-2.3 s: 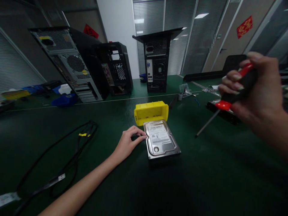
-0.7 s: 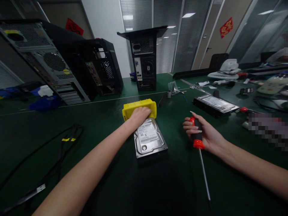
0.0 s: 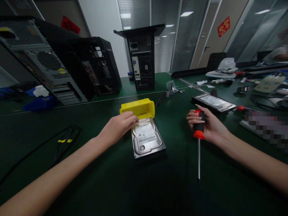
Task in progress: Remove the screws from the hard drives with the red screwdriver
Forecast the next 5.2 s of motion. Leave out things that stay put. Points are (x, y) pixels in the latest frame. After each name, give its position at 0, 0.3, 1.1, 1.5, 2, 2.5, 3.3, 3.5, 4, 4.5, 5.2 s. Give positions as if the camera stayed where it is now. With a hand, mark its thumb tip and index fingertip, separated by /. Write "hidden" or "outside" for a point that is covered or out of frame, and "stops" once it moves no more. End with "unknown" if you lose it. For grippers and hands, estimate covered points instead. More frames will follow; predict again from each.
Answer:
red and black screwdriver: (199, 130) (196, 134) (195, 136) (195, 136) (195, 136) (194, 137) (194, 138) (194, 138) (194, 138) (194, 138) (135, 97)
left hand: (135, 123)/(136, 122) (127, 135)/(130, 134) (127, 140)/(132, 136) (127, 142)/(132, 136) (127, 145)/(133, 136) (125, 144)/(133, 136) (125, 142)/(133, 134) (125, 141)/(133, 134) (126, 142)/(133, 135) (127, 141)/(132, 134) (129, 136)/(129, 147)
right hand: (195, 108)/(196, 111) (191, 111)/(191, 114) (190, 112)/(191, 115) (190, 111)/(191, 115) (190, 112)/(192, 115) (189, 113)/(190, 115) (189, 113)/(190, 115) (188, 114)/(190, 116) (189, 114)/(189, 116) (189, 113)/(190, 115) (129, 65)/(131, 74)

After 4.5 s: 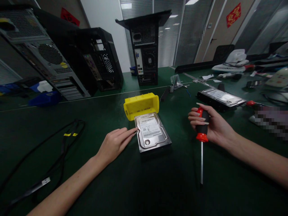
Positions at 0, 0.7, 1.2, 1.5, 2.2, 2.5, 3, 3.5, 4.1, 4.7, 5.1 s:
red and black screwdriver: (202, 133) (141, 89) (136, 93) (134, 94) (135, 97) (134, 97) (127, 98) (123, 99) (120, 100) stops
left hand: (132, 135)/(138, 128) (134, 130)/(134, 140) (137, 129)/(136, 139) stops
right hand: (198, 107)/(199, 109) (136, 53)/(138, 64) (127, 55)/(135, 69) (123, 59)/(132, 71) (124, 62)/(135, 73) (125, 64)/(136, 74) (120, 70)/(119, 71) (109, 72)/(117, 73) (103, 77)/(114, 74) (106, 76)/(116, 77) (116, 69)/(103, 76)

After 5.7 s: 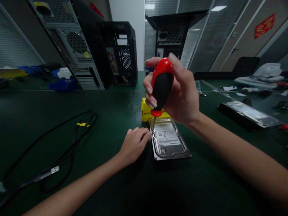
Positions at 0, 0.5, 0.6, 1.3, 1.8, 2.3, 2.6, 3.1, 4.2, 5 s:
left hand: (151, 132)/(149, 142) (151, 132)/(149, 142) (151, 132)/(149, 142) (151, 132)/(149, 142) (151, 133)/(148, 142) (151, 132)/(148, 140) (149, 128)/(151, 134) stops
right hand: (167, 61)/(150, 67) (155, 67)/(151, 70) (153, 70)/(150, 67) (147, 75)/(150, 71) (153, 68)/(160, 69) (169, 58)/(153, 67) (157, 68)/(163, 69) (160, 70)/(163, 72) (160, 74)/(162, 69) (158, 76)/(161, 69)

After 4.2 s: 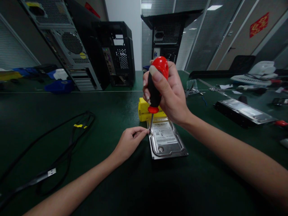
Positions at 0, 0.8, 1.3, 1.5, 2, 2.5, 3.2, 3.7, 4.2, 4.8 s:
left hand: (148, 131)/(151, 134) (148, 131)/(150, 134) (148, 131)/(150, 134) (148, 130)/(150, 134) (148, 131)/(150, 135) (148, 131)/(151, 134) (143, 127)/(147, 133) (143, 127)/(146, 133) (147, 131)/(145, 139) (148, 133)/(147, 142)
right hand: (152, 74)/(156, 69) (150, 76)/(154, 69) (151, 76)/(152, 68) (150, 78)/(153, 66) (149, 75)/(140, 61) (142, 76)/(145, 64) (146, 66)/(143, 61) (139, 72)/(144, 67) (148, 64)/(144, 69) (152, 60)/(143, 66)

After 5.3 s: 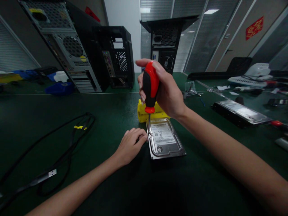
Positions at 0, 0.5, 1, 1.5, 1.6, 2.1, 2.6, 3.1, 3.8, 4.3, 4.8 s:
right hand: (155, 63)/(138, 67) (147, 70)/(146, 73) (147, 70)/(146, 76) (142, 76)/(149, 73) (143, 76)/(150, 73) (143, 77)/(151, 74) (141, 79)/(149, 73) (141, 80)/(147, 72) (137, 86)/(142, 75) (148, 70)/(131, 74) (138, 80)/(141, 79)

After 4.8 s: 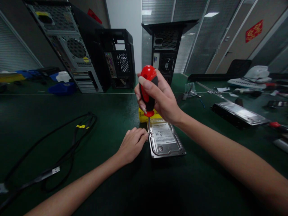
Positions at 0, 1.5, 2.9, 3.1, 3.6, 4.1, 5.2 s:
red and black screwdriver: (149, 104) (155, 102) (154, 103) (154, 103) (154, 103) (153, 105) (151, 103)
right hand: (142, 81)/(143, 80) (156, 75)/(153, 78) (157, 75)/(153, 78) (156, 75)/(152, 77) (156, 76)/(151, 77) (149, 82)/(146, 75) (146, 83)/(145, 78)

